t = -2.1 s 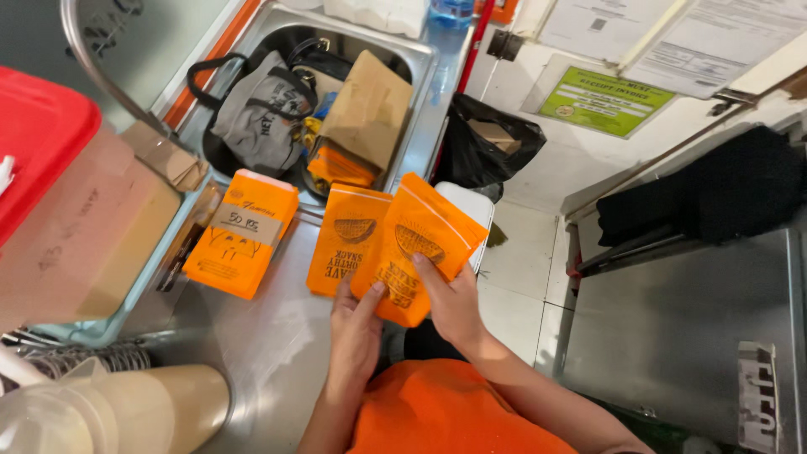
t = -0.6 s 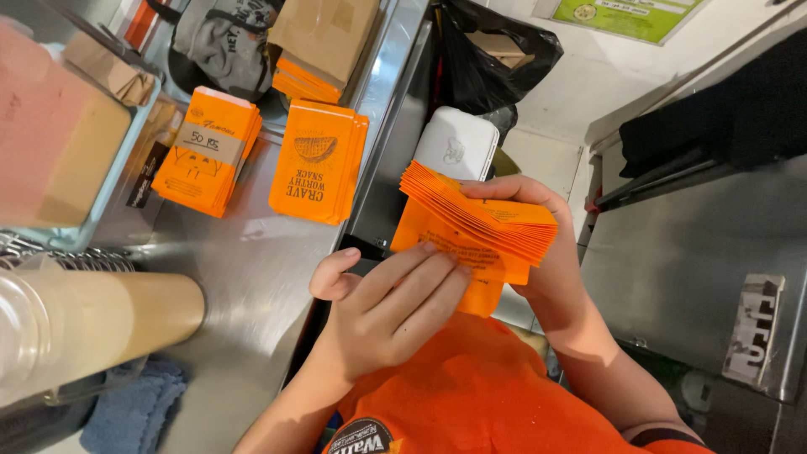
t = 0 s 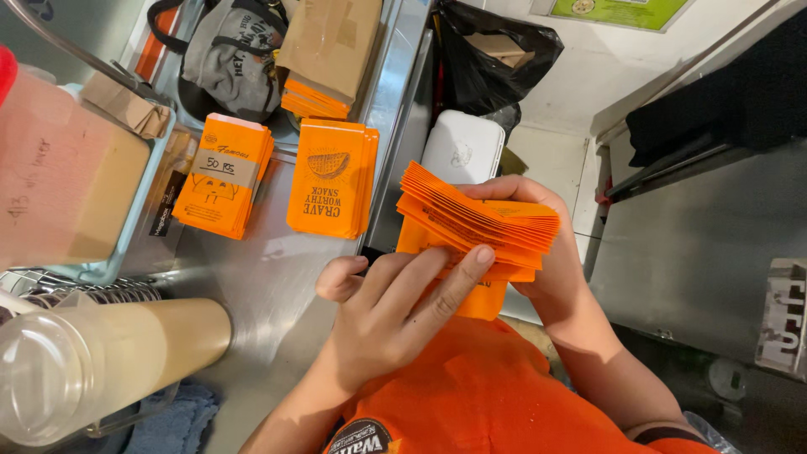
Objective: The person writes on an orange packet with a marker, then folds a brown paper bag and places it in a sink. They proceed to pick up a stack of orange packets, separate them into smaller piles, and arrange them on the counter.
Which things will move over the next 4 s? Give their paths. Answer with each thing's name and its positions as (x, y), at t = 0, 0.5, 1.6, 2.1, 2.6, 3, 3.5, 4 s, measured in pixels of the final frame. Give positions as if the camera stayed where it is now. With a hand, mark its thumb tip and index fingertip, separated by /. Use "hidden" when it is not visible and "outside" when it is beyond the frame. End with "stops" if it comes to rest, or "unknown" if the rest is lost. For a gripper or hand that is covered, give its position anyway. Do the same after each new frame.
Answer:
bundle of orange snack packets: (469, 237) (458, 238) (455, 250) (458, 240) (453, 250) (473, 204) (468, 197) (472, 192)
left hand: (444, 289)/(474, 247) (447, 276)/(459, 237) (438, 286)/(449, 262) (448, 276)/(447, 256) (438, 243)/(445, 226) (433, 287)/(451, 267) (413, 257)/(435, 247) (423, 280)/(438, 256)
right hand: (491, 205)/(471, 197) (480, 203)/(460, 199) (473, 222)/(455, 215) (471, 222)/(459, 197) (453, 245)/(449, 201) (483, 220)/(469, 191) (475, 204)/(463, 191) (469, 209)/(466, 191)

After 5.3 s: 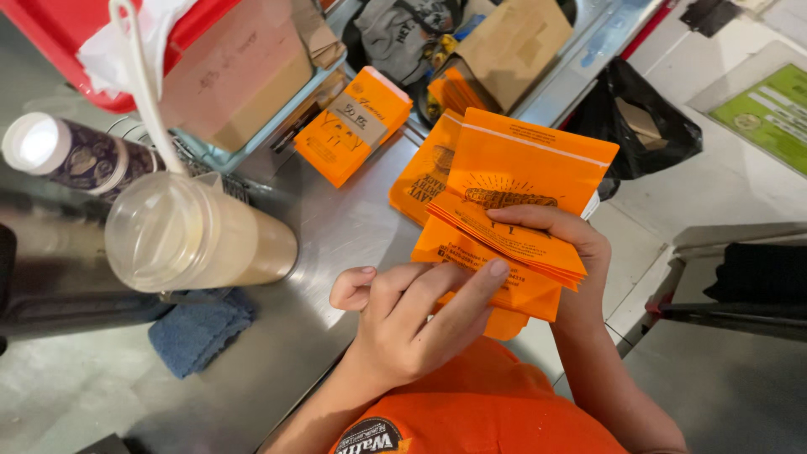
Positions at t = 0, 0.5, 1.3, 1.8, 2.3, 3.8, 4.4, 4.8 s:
bundle of orange snack packets: (517, 208) (534, 210) (534, 238) (491, 249) (494, 276) (564, 300) (552, 296) (527, 293)
left hand: (472, 289)/(495, 269) (477, 287)/(507, 263) (511, 266)/(546, 238) (345, 227)/(356, 223) (432, 262)/(445, 256) (487, 296)/(521, 280) (486, 286)/(508, 270) (494, 284)/(490, 257)
right hand: (509, 240)/(503, 218) (520, 241)/(515, 216) (517, 270)/(518, 243) (501, 254)/(548, 195) (502, 263)/(508, 248) (568, 283)/(573, 274) (553, 282)/(560, 266) (545, 289)/(547, 260)

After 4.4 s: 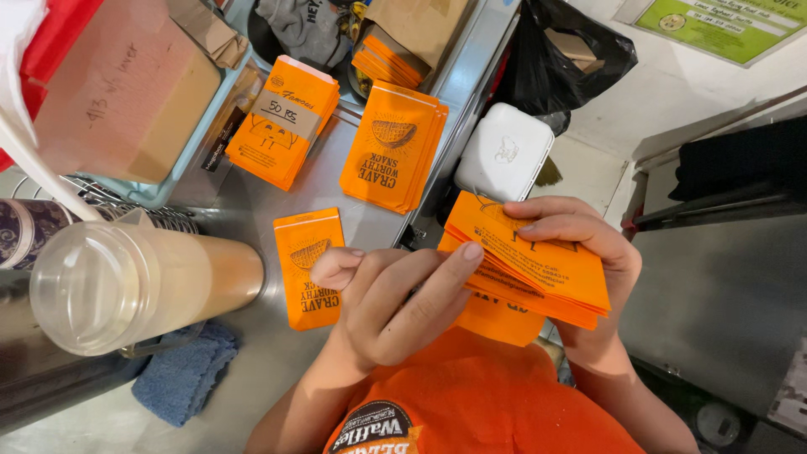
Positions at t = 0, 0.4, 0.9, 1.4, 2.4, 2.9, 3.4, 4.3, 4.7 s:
bundle of orange snack packets: (520, 265) (501, 258) (512, 246) (502, 231) (497, 220) (493, 221) (504, 207) (394, 151) (427, 184)
thin bunch of orange snack packets: hidden hidden (402, 144) (378, 135) (399, 146) (378, 138) (404, 166) hidden hidden
left hand: (452, 268)/(468, 250) (464, 259)/(454, 234) (395, 137)/(365, 121) (360, 118)/(353, 115) (386, 139)/(360, 128) (352, 125)/(341, 123) (386, 156)/(391, 140) (363, 106)/(374, 108) (376, 104)/(382, 90)
right hand: (518, 249)/(523, 231) (518, 250)/(513, 221) (523, 245)/(528, 221) (511, 228)/(515, 202) (511, 211)/(523, 188) (508, 213)/(519, 189) (523, 201)/(535, 169) (402, 171)/(404, 145) (439, 178)/(427, 158)

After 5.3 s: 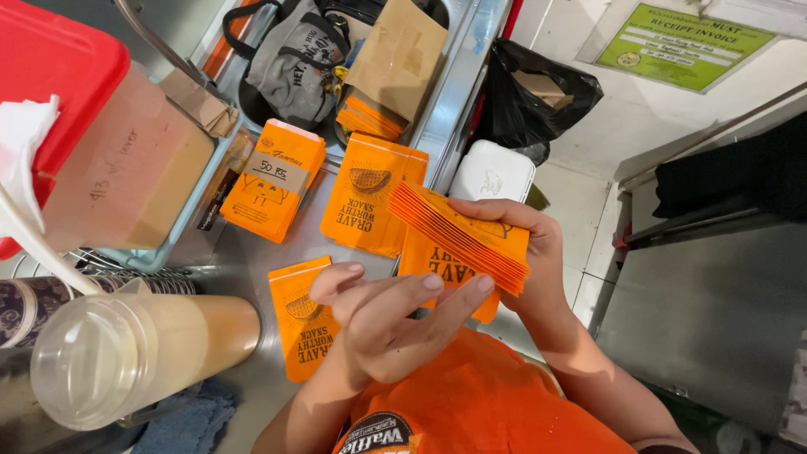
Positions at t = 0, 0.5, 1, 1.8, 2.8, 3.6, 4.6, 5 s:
bundle of orange snack packets: (459, 246) (467, 244) (476, 250) (480, 258) (474, 262) (455, 259) (364, 285) (504, 279)
left hand: (466, 284)/(483, 290) (466, 296)/(484, 291) (467, 308)/(500, 284) (473, 313)/(504, 310) (475, 315)/(511, 304) (463, 284)/(481, 265) (324, 276)/(320, 247) (486, 215)/(503, 195)
right hand: (468, 237)/(462, 208) (486, 225)/(473, 206) (497, 229)/(483, 208) (497, 243)/(487, 214) (486, 251)/(477, 224) (466, 255)/(455, 230) (413, 235)/(384, 223) (513, 276)/(512, 245)

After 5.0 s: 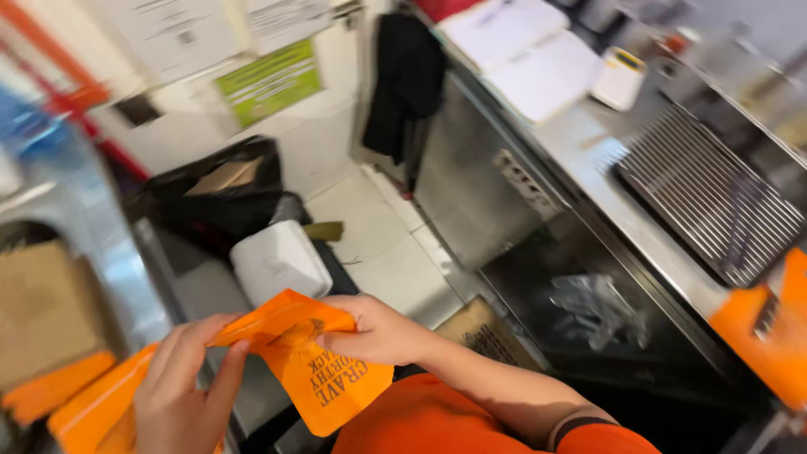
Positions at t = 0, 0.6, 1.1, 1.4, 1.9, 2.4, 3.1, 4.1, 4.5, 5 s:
bundle of orange snack packets: (315, 353) (378, 298) (305, 320) (292, 319) (302, 311) (303, 310) (304, 314) outside outside outside
left hand: (243, 341)/(230, 319) (355, 348)/(364, 345) (302, 370)/(316, 366) (313, 374)/(311, 370) (302, 359)/(300, 342) (303, 364)/(306, 333) (305, 370)/(321, 342) outside outside outside
right hand: (318, 343)/(294, 324) (394, 281)/(385, 262) (322, 302)/(309, 274) (304, 294)/(286, 275) (313, 285)/(296, 268) (318, 276)/(296, 264) (315, 270)/(299, 269) outside/(226, 453) outside (238, 419)/(204, 401)

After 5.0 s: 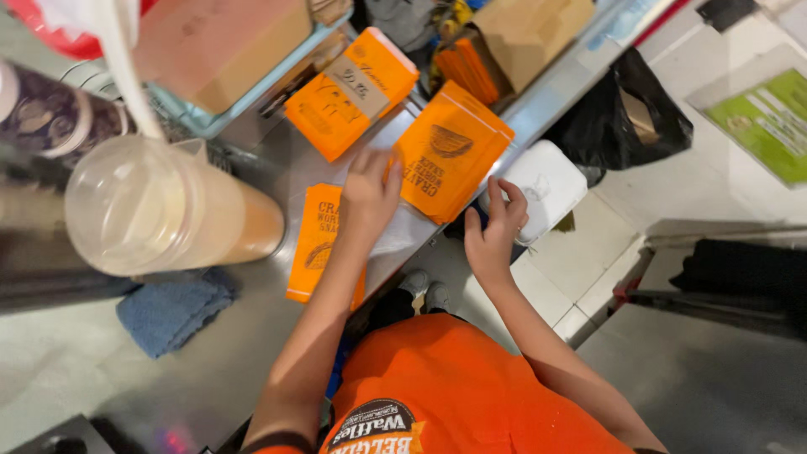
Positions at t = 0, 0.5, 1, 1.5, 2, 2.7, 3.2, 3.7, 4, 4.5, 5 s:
thick stack of orange snack packets: (448, 151) (464, 156) (477, 129) (465, 138) (538, 222) (590, 272) (608, 277) (610, 275) (608, 276) (606, 273) (603, 271)
left hand: (397, 166)/(392, 156) (445, 142)/(431, 128) (444, 137)/(452, 108) (452, 151)/(454, 113) (470, 202)/(468, 151) (494, 277)/(522, 297) (484, 297)/(514, 295) (486, 306)/(543, 284) (503, 310)/(557, 270) (497, 315)/(524, 291) (492, 310)/(537, 273)
right hand: (470, 212)/(487, 181) (463, 206)/(482, 175) (486, 167)/(509, 136) (474, 175)/(492, 130) (566, 225)/(564, 191) (610, 271)/(603, 235) (633, 258)/(606, 233) (634, 257)/(609, 229) (635, 257)/(604, 229) (642, 254)/(608, 227) (636, 266)/(606, 233)

